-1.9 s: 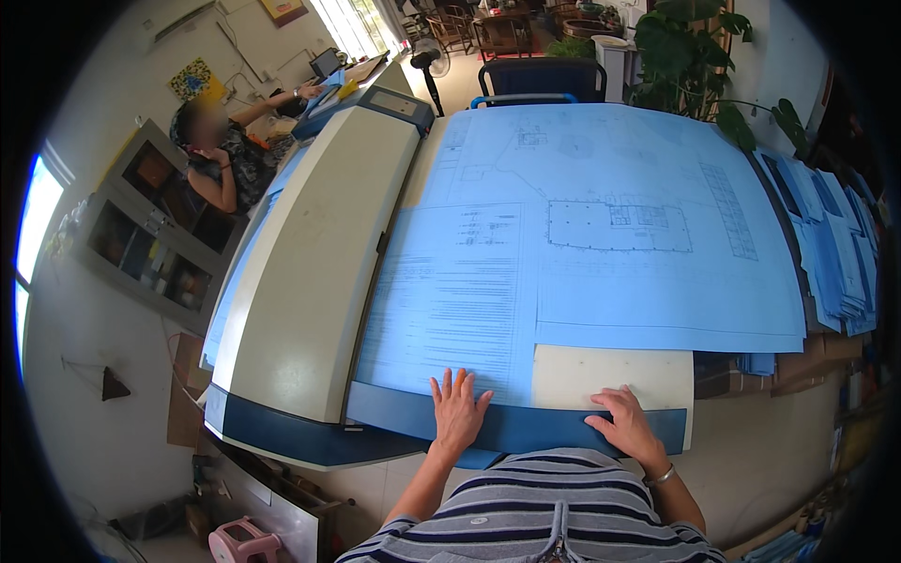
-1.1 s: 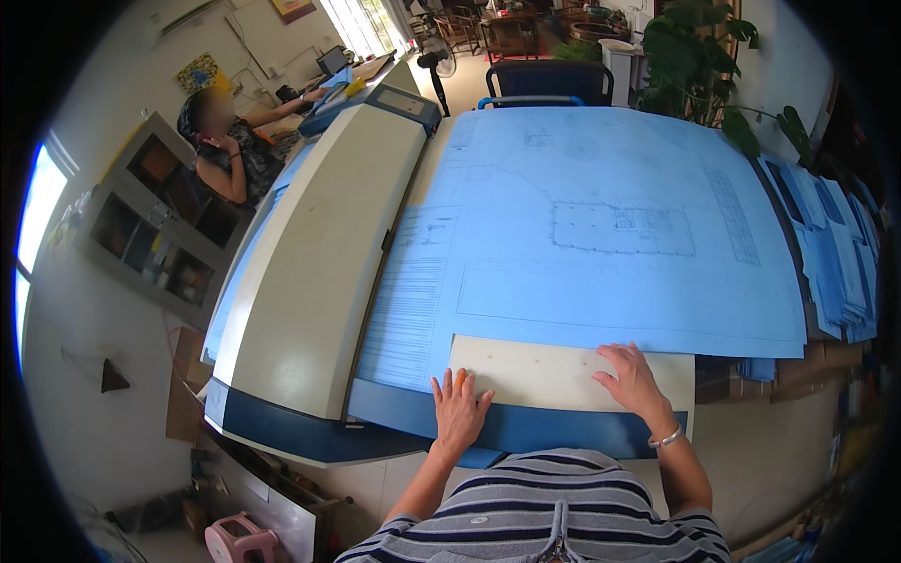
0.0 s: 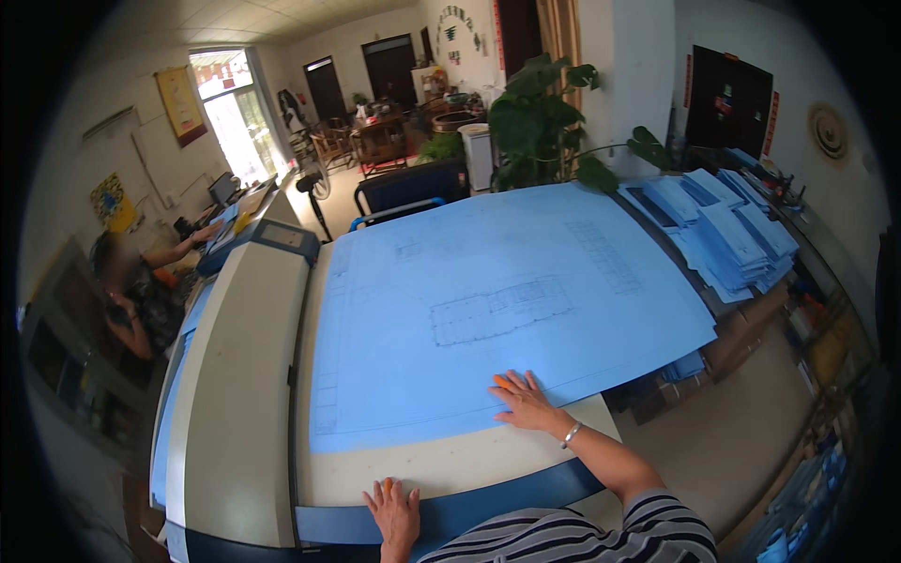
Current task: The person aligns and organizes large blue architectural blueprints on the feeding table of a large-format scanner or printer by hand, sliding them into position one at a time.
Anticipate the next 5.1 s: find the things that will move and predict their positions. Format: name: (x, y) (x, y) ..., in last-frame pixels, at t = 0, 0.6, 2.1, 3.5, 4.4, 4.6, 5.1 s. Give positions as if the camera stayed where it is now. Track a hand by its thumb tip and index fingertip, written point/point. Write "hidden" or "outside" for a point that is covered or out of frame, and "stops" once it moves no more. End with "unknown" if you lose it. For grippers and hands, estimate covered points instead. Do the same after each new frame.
blue blueprint sheet with building floor plan: (490, 289) (476, 303) (466, 307) stops
left hand: (417, 493)/(399, 483) (421, 486)/(401, 469) (411, 464)/(405, 454) stops
right hand: (496, 419)/(492, 388) (512, 443)/(508, 432) (519, 430)/(511, 424) stops

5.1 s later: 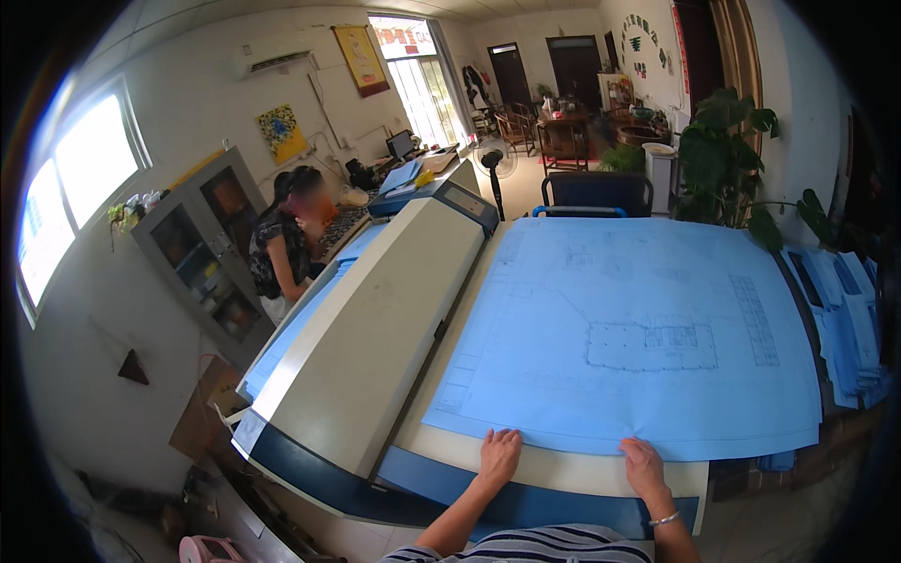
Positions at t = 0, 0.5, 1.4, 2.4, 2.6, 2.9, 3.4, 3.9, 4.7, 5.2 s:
blue blueprint sheet with building floor plan: (636, 318) (636, 319) (636, 319) (634, 319) (635, 319) (640, 317) (641, 332) (638, 338) stops
left hand: (518, 444)/(517, 438) (519, 443)/(517, 437) (521, 443)/(519, 438) (520, 443)/(519, 439) (518, 444)/(518, 439) (517, 443)/(517, 438) (503, 447)/(503, 444) (500, 453)/(497, 439) (509, 452)/(498, 434) (505, 455)/(494, 441)

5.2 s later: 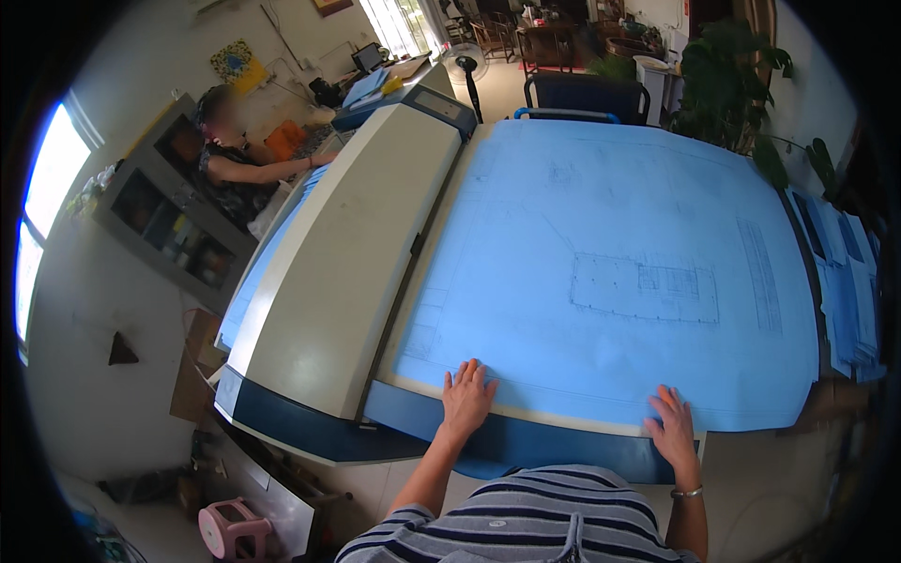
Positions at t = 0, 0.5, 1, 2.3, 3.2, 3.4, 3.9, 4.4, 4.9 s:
blue blueprint sheet with building floor plan: (628, 256) (639, 265) (639, 265) (623, 262) (620, 257) (621, 258) (625, 268) (627, 282) (628, 289)
left hand: (494, 383)/(481, 368) (486, 386)/(476, 372) (482, 386)/(474, 375) (483, 385)/(472, 378) (485, 385)/(473, 376) (484, 385)/(472, 376) (491, 397)/(471, 387) (489, 405)/(473, 399) (492, 404)/(477, 393)
right hand: (647, 423)/(652, 400) (652, 416)/(653, 398) (623, 418)/(624, 400) (655, 423)/(657, 414) (656, 421)/(658, 414) (656, 421)/(658, 414) (652, 433)/(657, 424) (652, 436)/(660, 423) (655, 439)/(665, 426)

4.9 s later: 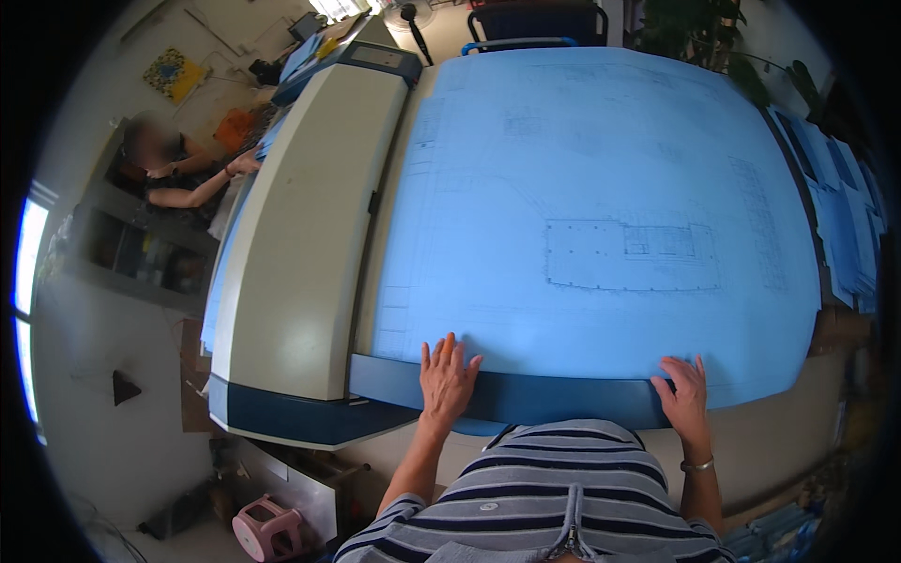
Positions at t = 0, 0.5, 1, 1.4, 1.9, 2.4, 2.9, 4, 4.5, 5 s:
blue blueprint sheet with building floor plan: (608, 220) (608, 221) (605, 222) (591, 221) (569, 215) (538, 215) (533, 218) (504, 217) (478, 215) (445, 214)
left hand: (476, 359)/(460, 349) (478, 359)/(460, 348) (475, 357)/(461, 346) (457, 351)/(444, 345) (430, 342)/(414, 347) (454, 351)/(432, 337) (475, 356)/(462, 354) (485, 361)/(468, 356) (526, 370)/(512, 353) (480, 355)/(459, 345)
right hand: (654, 381)/(663, 367) (653, 382)/(665, 365) (654, 380)/(665, 365) (636, 385)/(652, 366) (598, 391)/(613, 366) (591, 399)/(598, 373) (603, 392)/(611, 367) (622, 374)/(633, 352) (621, 374)/(632, 350) (642, 326)/(648, 299)

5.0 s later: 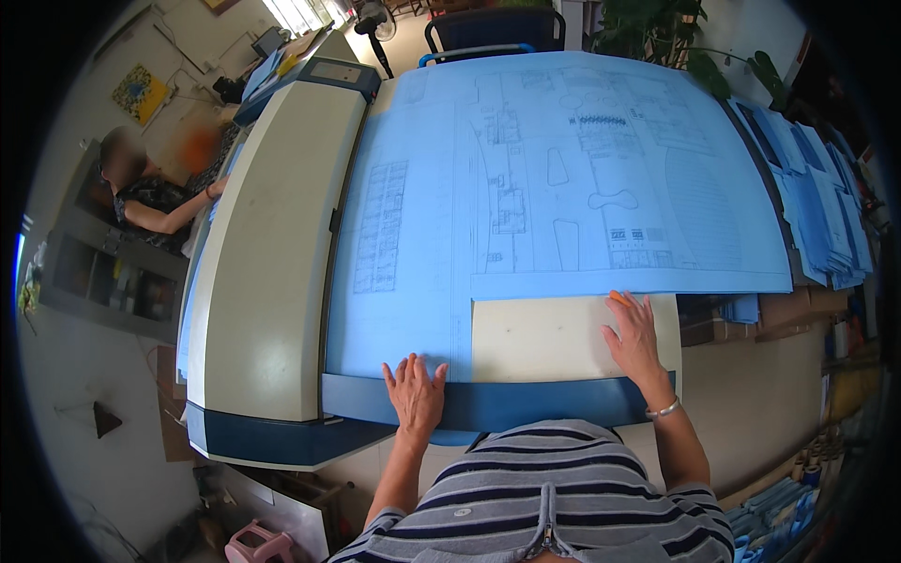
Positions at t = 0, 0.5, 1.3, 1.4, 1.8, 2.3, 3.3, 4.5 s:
blue blueprint sheet with building floor plan: (401, 232) (368, 240) (340, 266) (340, 266) hidden hidden hidden hidden
blue blueprint sheet with landscape site plan: (588, 169) (588, 169) (563, 176) (566, 178) (575, 175) (572, 203) (542, 225) (524, 236)
left hand: (445, 368)/(424, 359) (427, 365)/(403, 359) (461, 359)/(443, 342) (467, 351)/(448, 329) (453, 293)/(456, 275) (426, 350)/(432, 336) (430, 359)/(420, 354) (445, 367)/(423, 353)
right hand: (605, 328)/(609, 301) (610, 299)/(603, 280) (609, 292)/(606, 288) (610, 291)/(607, 287) (615, 285)/(608, 279) (611, 359)/(608, 349) (625, 366)/(634, 351) (629, 371)/(643, 352)

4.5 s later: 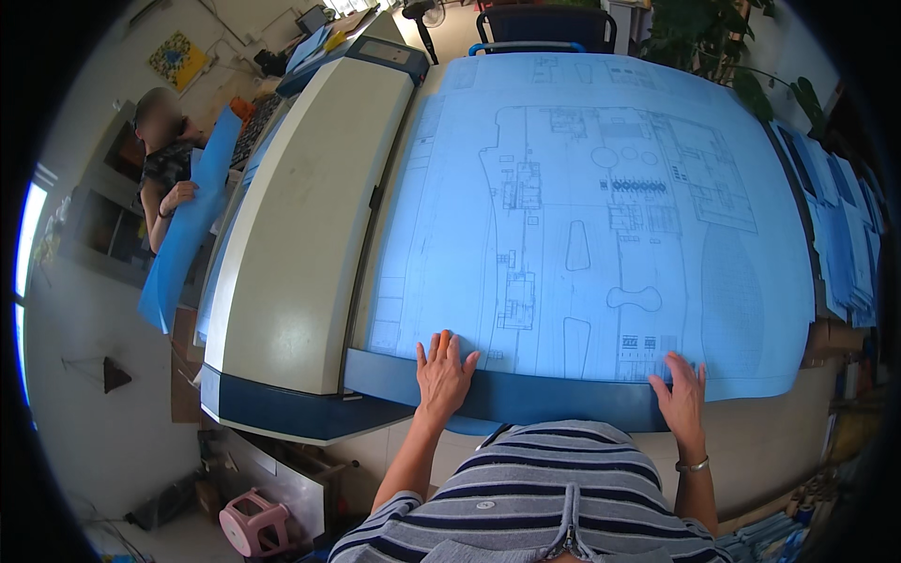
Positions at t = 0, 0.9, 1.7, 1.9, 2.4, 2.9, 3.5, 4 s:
blue blueprint sheet with landscape site plan: (598, 225) (598, 228) (600, 229) (600, 230) (595, 228) (586, 227) (595, 225) (639, 229)
left hand: (474, 354)/(453, 338) (473, 360)/(454, 347) (472, 360)/(453, 348) (471, 359)/(453, 348) (463, 354)/(447, 346) (451, 348)/(423, 329) (455, 341)/(414, 331) (584, 362)/(562, 333)

